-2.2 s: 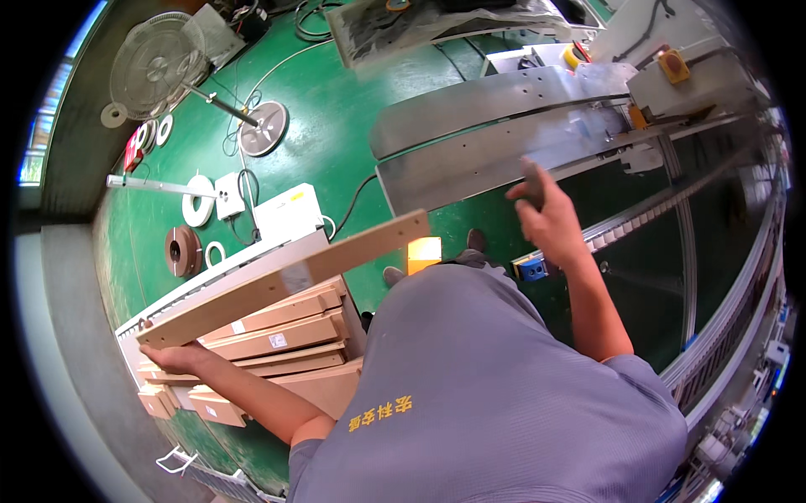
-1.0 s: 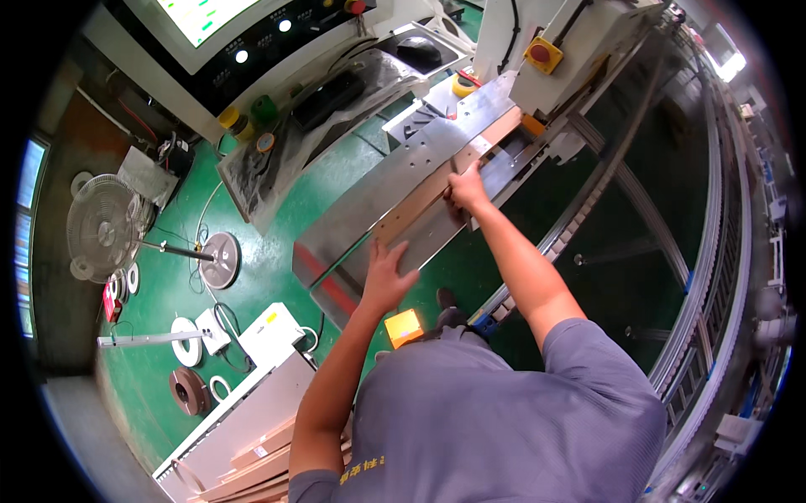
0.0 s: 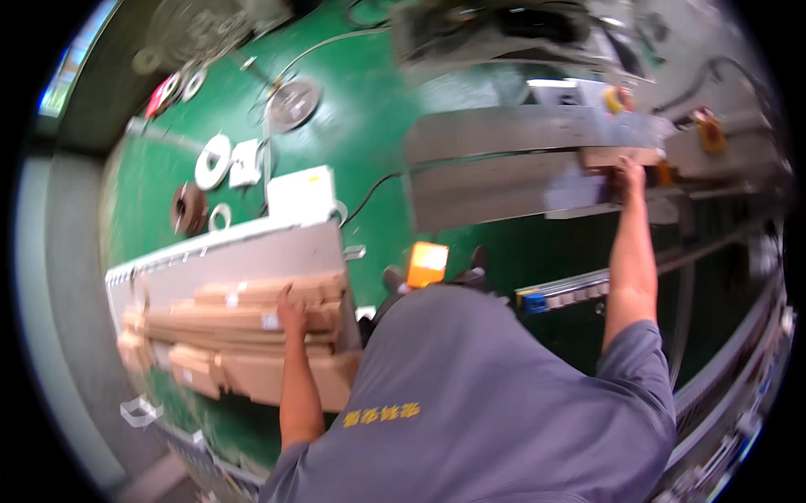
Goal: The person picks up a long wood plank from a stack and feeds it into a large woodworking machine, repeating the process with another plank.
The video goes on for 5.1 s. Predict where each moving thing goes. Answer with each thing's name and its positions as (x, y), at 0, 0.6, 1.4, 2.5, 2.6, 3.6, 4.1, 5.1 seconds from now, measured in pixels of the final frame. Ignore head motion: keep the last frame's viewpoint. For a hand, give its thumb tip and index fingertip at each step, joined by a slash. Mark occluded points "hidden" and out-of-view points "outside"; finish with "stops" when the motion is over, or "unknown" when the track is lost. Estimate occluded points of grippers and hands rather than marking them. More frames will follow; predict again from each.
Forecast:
long wood plank with label: (622, 156) (644, 162) hidden hidden hidden hidden hidden hidden
long wood plank with label: (264, 293) (256, 293) (311, 269) (484, 204) (486, 206) (554, 160) (587, 159) (632, 156)
metal scraper and dark rag: (618, 179) (471, 207) (424, 222) hidden hidden (523, 186) (549, 182) (588, 179)
left hand: (302, 300)/(292, 285) (321, 286)/(311, 265) (366, 254)/(350, 230) (363, 231)/(352, 213) (365, 230)/(353, 212) (426, 211)/(427, 201) (480, 214)/(484, 200) (331, 289)/(323, 271)
right hand: (620, 155)/(619, 165) (474, 209)/(468, 207) (415, 231)/(414, 212) (625, 181)/(626, 179) (628, 185)/(631, 183) (529, 167)/(562, 174) (558, 161)/(588, 170) (596, 158)/(617, 164)

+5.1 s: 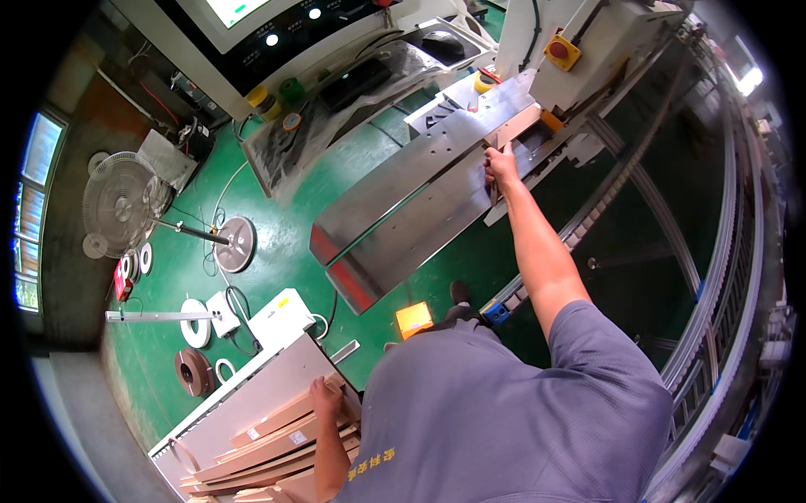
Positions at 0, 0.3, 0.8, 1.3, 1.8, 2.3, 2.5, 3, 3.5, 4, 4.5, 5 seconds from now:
long wood plank with label: (285, 414) (286, 416) (295, 398) (375, 287) (413, 242) (408, 213) (399, 218) (403, 214) (426, 195) (446, 179) (475, 156) (502, 134)
metal scraper and dark rag: (491, 174) (459, 196) (335, 331) (438, 210) (527, 159) (439, 212) (442, 216) (442, 215) (447, 213) (476, 186) (468, 193) (471, 192)
left hand: (337, 389)/(323, 378) (332, 381)/(324, 372) (352, 343)/(329, 326) (336, 359)/(317, 346) (325, 336)/(304, 324) (320, 296)/(298, 289) (317, 301)/(296, 292) (320, 308)/(311, 302) (335, 295)/(327, 287) (376, 282)/(364, 264) (438, 225)/(431, 210) (330, 362)/(317, 354)
right hand: (486, 152)/(511, 141) (451, 176)/(450, 166) (341, 337)/(333, 322) (434, 209)/(425, 199) (519, 156)/(521, 154) (437, 197)/(469, 178) (438, 197)/(467, 179) (439, 195)/(472, 178) (442, 196)/(475, 177) (469, 167)/(497, 154) (460, 172)/(481, 160) (466, 169)/(481, 160)

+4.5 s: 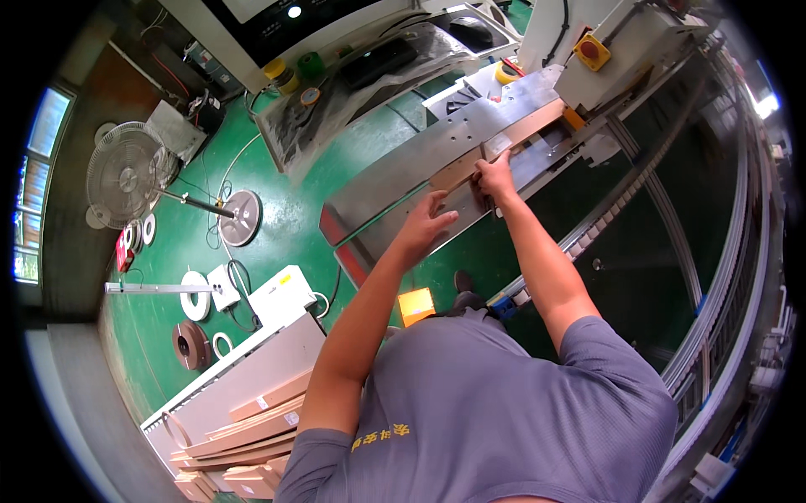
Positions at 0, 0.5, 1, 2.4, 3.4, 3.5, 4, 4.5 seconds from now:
long wood plank with label: (496, 147) (525, 128) (548, 114) hidden hidden hidden hidden hidden
long wood plank with label: (280, 394) (280, 394) (278, 398) (360, 295) (267, 399) (226, 434) (249, 421) (270, 407)
metal scraper and dark rag: (484, 184) (487, 182) (490, 186) (515, 182) (389, 316) hidden hidden hidden
left hand: (453, 214)/(446, 197) (330, 343)/(318, 335) (340, 364)/(325, 353) (330, 331)/(312, 319) (253, 379)/(248, 351) (289, 373)/(280, 348) (349, 359)/(322, 350) (362, 357)/(333, 350)
right hand: (477, 162)/(499, 152) (484, 159)/(499, 151) (484, 161)/(482, 156) (503, 163)/(493, 150) (390, 303)/(348, 272) (360, 337)/(307, 310) (378, 353)/(328, 334) (395, 355)/(343, 332)

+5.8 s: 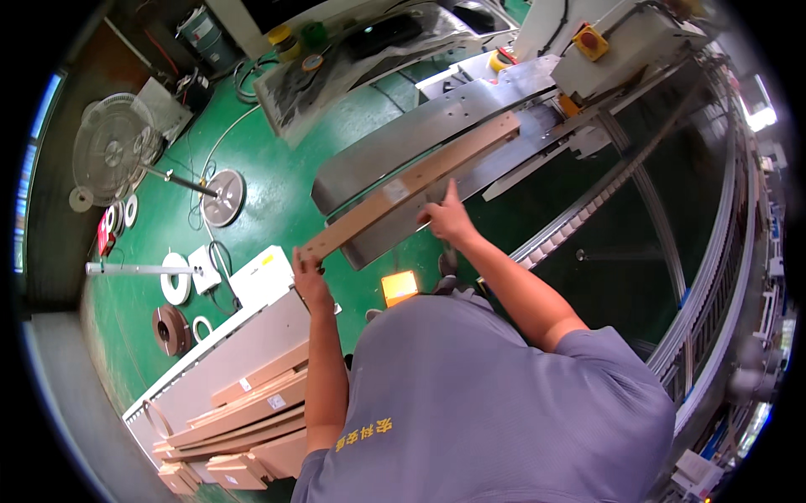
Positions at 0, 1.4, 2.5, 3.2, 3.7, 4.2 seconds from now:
long wood plank with label: (418, 177) (529, 106) hidden hidden hidden hidden
long wood plank with label: (267, 372) (269, 372) (303, 324) (311, 320) (334, 272) (419, 178)
metal scraper and dark rag: (432, 216) (494, 163) (381, 254) (628, 164) (559, 186) (449, 193)
left hand: (309, 255)/(305, 248) (315, 360)/(297, 347) (336, 310)/(311, 292) (292, 332)/(253, 316) (240, 324)/(236, 311) (287, 258)/(285, 256)
right hand: (430, 210)/(453, 182) (484, 135)/(490, 135) (370, 268)/(362, 247) (655, 111)/(640, 89) (557, 137)/(550, 142) (441, 173)/(465, 156)

